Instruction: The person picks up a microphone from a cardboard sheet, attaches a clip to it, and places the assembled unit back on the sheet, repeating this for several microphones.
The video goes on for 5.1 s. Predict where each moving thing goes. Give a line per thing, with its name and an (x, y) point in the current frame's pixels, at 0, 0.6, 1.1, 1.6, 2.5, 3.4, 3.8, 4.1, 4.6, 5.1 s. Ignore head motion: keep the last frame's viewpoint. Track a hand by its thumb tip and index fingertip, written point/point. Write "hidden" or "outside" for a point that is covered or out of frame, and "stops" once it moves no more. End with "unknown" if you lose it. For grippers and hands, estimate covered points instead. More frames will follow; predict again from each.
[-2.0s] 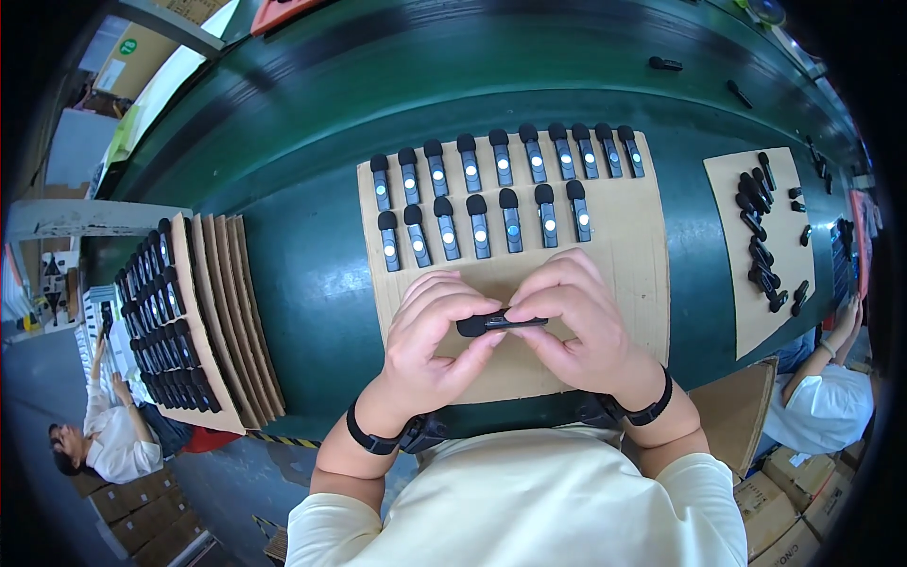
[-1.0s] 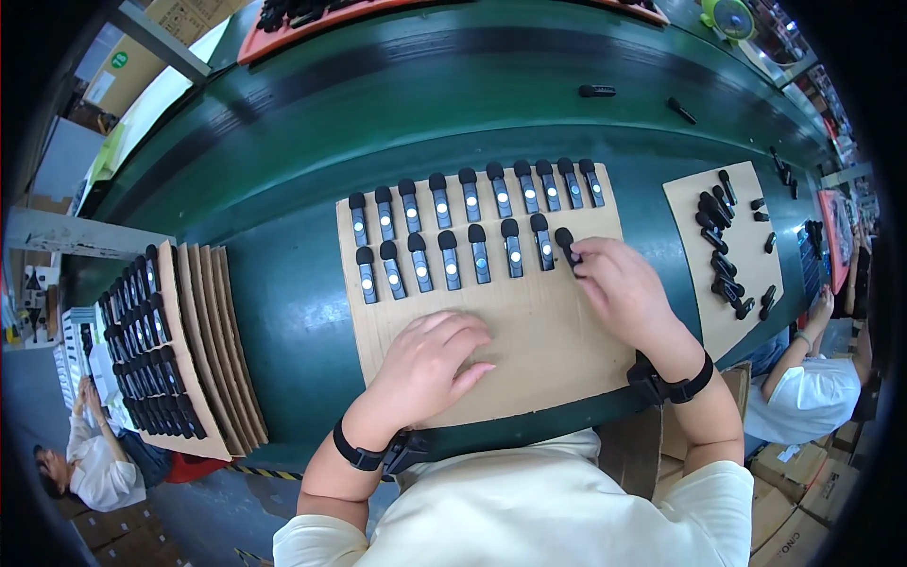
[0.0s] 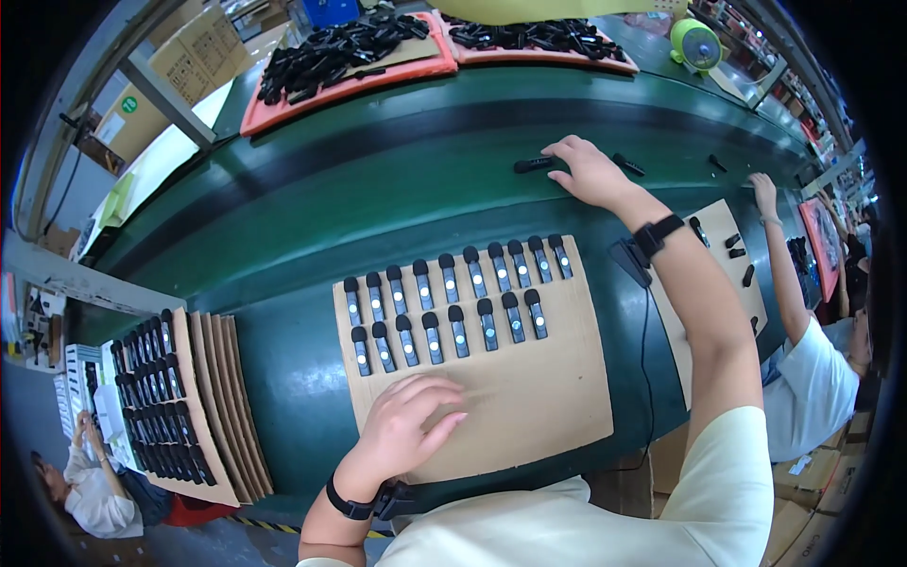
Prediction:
black clip-on microphone: (534, 164) (507, 344) (422, 385) (413, 380) (420, 396) (428, 399) (424, 399) (425, 400) (453, 409) (473, 408)
black clip-on microphone: (629, 164) (629, 164) (599, 163) (566, 309) (493, 385) (500, 389) (500, 388) (500, 388) (480, 409) (490, 401)
left hand: (459, 416)/(457, 400) (465, 349)/(464, 324) (408, 390)/(396, 376) (401, 383)/(383, 365) (437, 408)/(427, 386) (440, 411)/(431, 390) (441, 411)/(433, 390) (444, 410)/(438, 389) (463, 418)/(461, 400) (466, 419)/(466, 400)
right hand: (555, 175)/(551, 158) (508, 341)/(502, 323) (596, 165)/(602, 151) (526, 307)/(508, 288) (503, 400)/(499, 372) (504, 402)/(502, 378) (505, 401)/(504, 380) (509, 398)/(506, 374) (490, 414)/(478, 401) (497, 411)/(487, 389)

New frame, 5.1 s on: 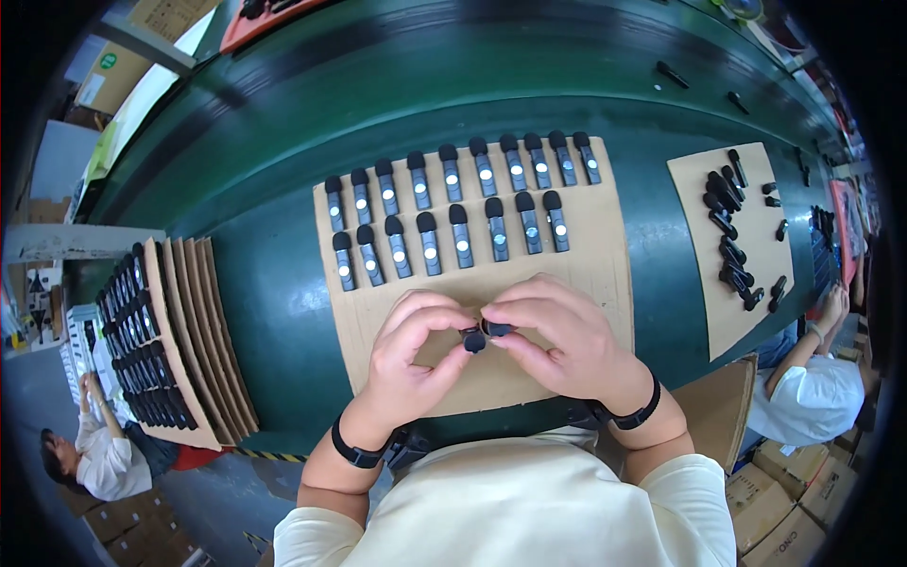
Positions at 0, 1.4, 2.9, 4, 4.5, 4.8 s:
black clip-on microphone: (473, 339) (548, 341) (602, 221) hidden (603, 215) (603, 215)
black clip-on microphone: (497, 327) (579, 217) stops
left hand: (467, 345)/(468, 323) (545, 355)/(540, 328) (574, 297)/(577, 263) (571, 295)/(580, 263) (569, 297)/(579, 265) (543, 203)/(540, 171)
right hand: (505, 338)/(494, 311) (567, 356)/(564, 326) (615, 257)/(610, 235) (590, 210)/(589, 201) (647, 169)/(642, 157) (648, 105)/(645, 88)

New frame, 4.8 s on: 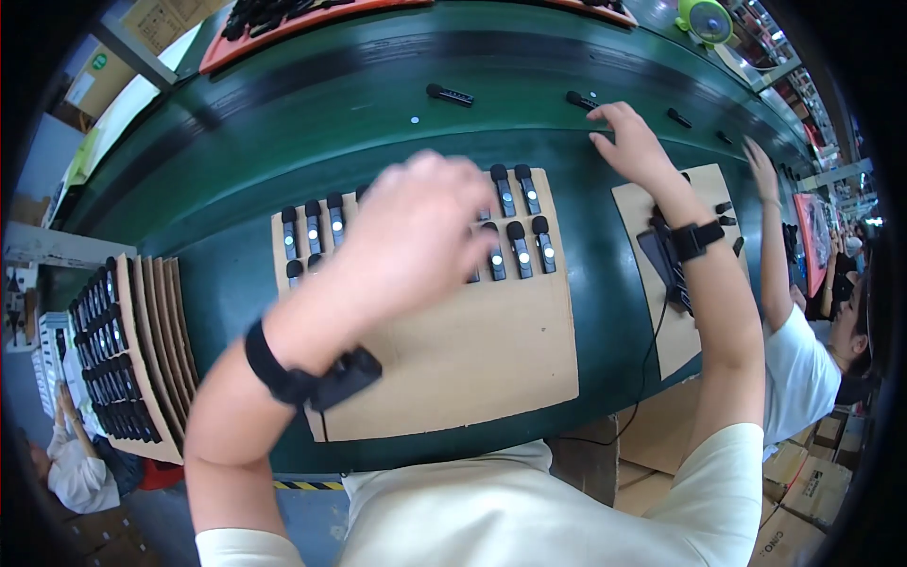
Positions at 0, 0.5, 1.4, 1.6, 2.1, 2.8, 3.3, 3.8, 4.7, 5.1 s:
black clip-on microphone: (451, 95) (424, 99) (323, 330) (330, 348) (347, 362) (346, 360) (371, 363) (360, 371) (296, 350) (296, 340)
black clip-on microphone: (582, 102) (570, 92) (380, 366) (371, 366) (396, 354) (383, 356) (380, 356) (352, 379) (317, 352) (310, 342)
left hand: (479, 236)/(478, 205) (407, 93)/(405, 80) (348, 334)/(335, 300) (355, 351)/(342, 324) (373, 370)/(361, 344) (375, 366)/(367, 341) (385, 369)/(385, 350) (376, 371)/(375, 350) (327, 384)/(325, 366) (324, 380)/(320, 363)
right hand: (598, 135)/(595, 119) (575, 111)/(574, 97) (446, 341)/(448, 299) (447, 341)/(450, 307) (448, 359)/(448, 330) (446, 362)/(442, 337) (442, 360)/(426, 338) (416, 370)/(401, 349) (371, 372)/(346, 357) (379, 366)/(352, 342)

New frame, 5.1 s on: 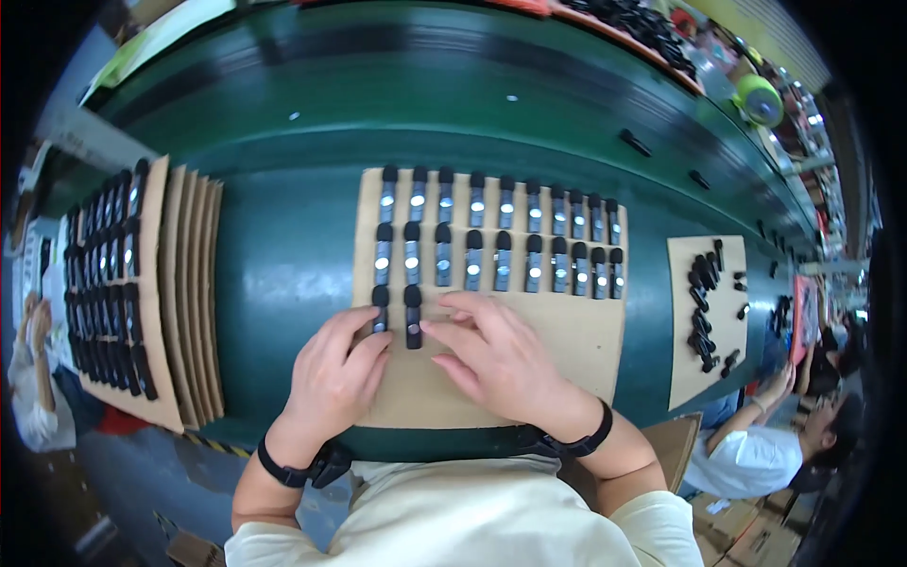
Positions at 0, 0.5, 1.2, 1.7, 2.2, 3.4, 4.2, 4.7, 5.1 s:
black clip-on microphone: (635, 142) (627, 139) (556, 336) (446, 367) (493, 338) (484, 353) (486, 353) (504, 364) (476, 359)
black clip-on microphone: (699, 179) (699, 179) (699, 179) (660, 157) (577, 319) (554, 350) (552, 344) (517, 364) (497, 355)
left hand: (378, 359)/(385, 339) (388, 345)/(387, 327) (481, 352)/(500, 321) (412, 374)/(406, 352) (467, 345)/(461, 315) (458, 367)/(463, 337) (456, 358)/(469, 338) (476, 371)/(487, 348) (457, 369)/(468, 345)
right hand: (451, 354)/(437, 324) (632, 161)/(636, 146) (573, 281)/(565, 254) (656, 164)/(659, 153) (562, 330)/(560, 294) (530, 364)/(541, 340) (546, 361)/(556, 326) (504, 371)/(505, 344) (496, 365)/(501, 347)

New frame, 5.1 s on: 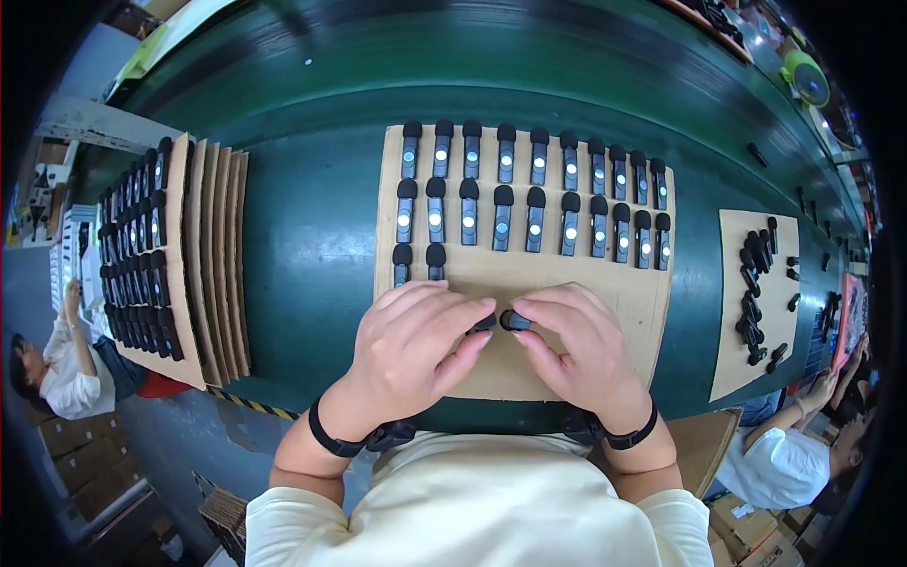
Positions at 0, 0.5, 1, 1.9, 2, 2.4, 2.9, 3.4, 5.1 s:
black clip-on microphone: (483, 322) (460, 284) (468, 271) (500, 268) stops
black clip-on microphone: (514, 320) (493, 299) (499, 273) stops
black clip-on microphone: (757, 153) (757, 153) (757, 153) (722, 135) (717, 129) (636, 300) (554, 318) (547, 321) (532, 281)
left hand: (478, 334)/(488, 307) (463, 345)/(473, 326) (464, 331)/(475, 308) (464, 320)/(474, 306) (470, 317)/(481, 303) (521, 312)/(533, 271) (520, 332)/(524, 297) (522, 334)/(533, 310) (494, 303)/(501, 285)
right hand: (522, 332)/(525, 311) (509, 341)/(500, 326) (508, 327)/(498, 308) (720, 146)/(728, 136) (706, 137)/(712, 128) (594, 299)/(589, 266) (549, 338)/(563, 297) (547, 337)/(563, 301) (737, 334)/(752, 322)

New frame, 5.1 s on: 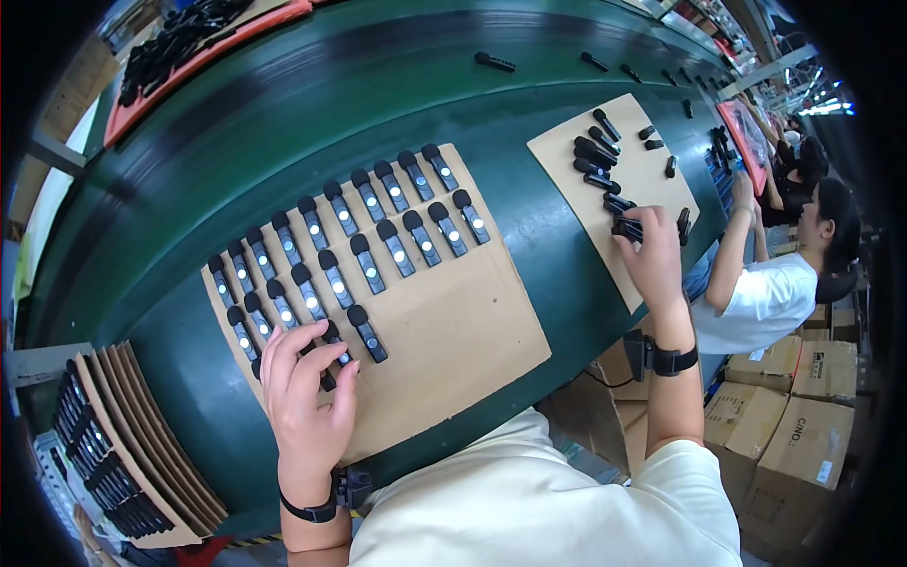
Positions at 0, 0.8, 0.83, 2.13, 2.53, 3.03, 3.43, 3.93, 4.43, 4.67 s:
black clip-on microphone: (629, 230) (628, 229) (626, 227) (372, 381) (369, 387) (386, 369) (397, 324) stops
left hand: (347, 367)/(337, 353) (350, 367)/(342, 352) (350, 368)/(341, 353) (375, 391)/(360, 367) (381, 395)/(366, 367) (385, 382)/(368, 360) (370, 374)/(355, 358) (361, 374)/(349, 362) (260, 176)/(258, 170) (279, 125)/(274, 112)
right hand: (623, 239)/(630, 219) (628, 240)/(636, 228) (622, 242)/(630, 228) (399, 382)/(388, 354) (397, 382)/(387, 362) (411, 378)/(399, 359) (431, 351)/(416, 342) (436, 340)/(423, 328) (496, 92)/(492, 72) (484, 64)/(488, 50)

